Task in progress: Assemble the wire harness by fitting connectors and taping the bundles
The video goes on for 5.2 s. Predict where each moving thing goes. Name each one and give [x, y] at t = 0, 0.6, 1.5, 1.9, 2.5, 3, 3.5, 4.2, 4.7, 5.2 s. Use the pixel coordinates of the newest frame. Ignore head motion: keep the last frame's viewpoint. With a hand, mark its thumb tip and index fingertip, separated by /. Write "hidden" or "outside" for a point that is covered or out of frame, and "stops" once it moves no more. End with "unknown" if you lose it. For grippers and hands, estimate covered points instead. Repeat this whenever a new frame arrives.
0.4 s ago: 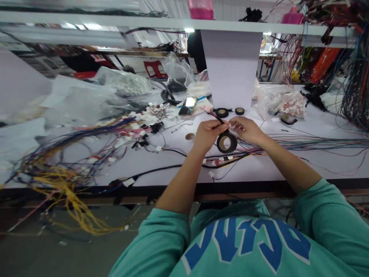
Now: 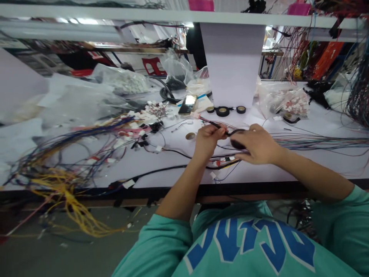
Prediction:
black tape roll: [238, 139] [225, 149] [236, 144] [231, 151] [245, 144] [234, 150] [237, 150] [236, 149] [239, 154] [239, 150]
wire harness with white connectors: [234, 152] [236, 152] [232, 153] [242, 151] [237, 153] [242, 152] [244, 152] [243, 151] [247, 153] [236, 153]
left hand: [227, 129]/[226, 131] [223, 125]/[222, 126] [231, 137]/[228, 139] [232, 138]/[228, 138] [233, 136]/[231, 138] [230, 129]/[230, 132] [238, 138]/[236, 141] [239, 142]/[239, 143] [244, 141]/[242, 142] [243, 141]/[240, 144]
right hand: [233, 150]/[229, 141] [227, 144]/[231, 146] [233, 154]/[229, 144] [231, 137]/[227, 141] [239, 154]/[236, 145] [236, 144]/[235, 146] [241, 146]/[234, 140] [241, 141]/[236, 143] [240, 149]/[242, 150] [242, 158]/[235, 159]

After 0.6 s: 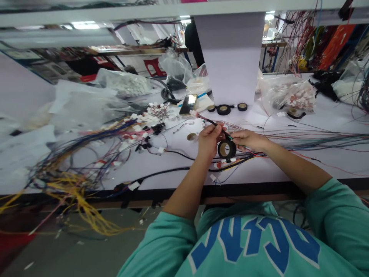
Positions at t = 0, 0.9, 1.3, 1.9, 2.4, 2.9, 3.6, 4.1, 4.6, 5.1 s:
black tape roll: [227, 149] [238, 143] [233, 151] [247, 143] [236, 150] [239, 150] [238, 149] [241, 154] [241, 149] [241, 154]
wire harness with white connectors: [238, 152] [233, 153] [244, 150] [239, 153] [244, 152] [246, 152] [245, 150] [250, 152] [239, 153] [248, 151]
left hand: [223, 125]/[222, 126] [232, 137]/[230, 139] [233, 138]/[229, 138] [233, 136]/[232, 138] [230, 129]/[231, 131] [240, 138]/[238, 140] [241, 141]/[241, 142] [246, 140]/[244, 141] [245, 140]/[242, 144] [248, 144]/[248, 146]
right hand: [228, 144]/[233, 146] [235, 154]/[231, 143] [233, 137]/[228, 140] [241, 154]/[238, 145] [237, 144]/[237, 146] [243, 145]/[236, 139] [243, 140]/[238, 142] [242, 149]/[244, 149] [245, 158]/[238, 159] [246, 143]/[242, 144]

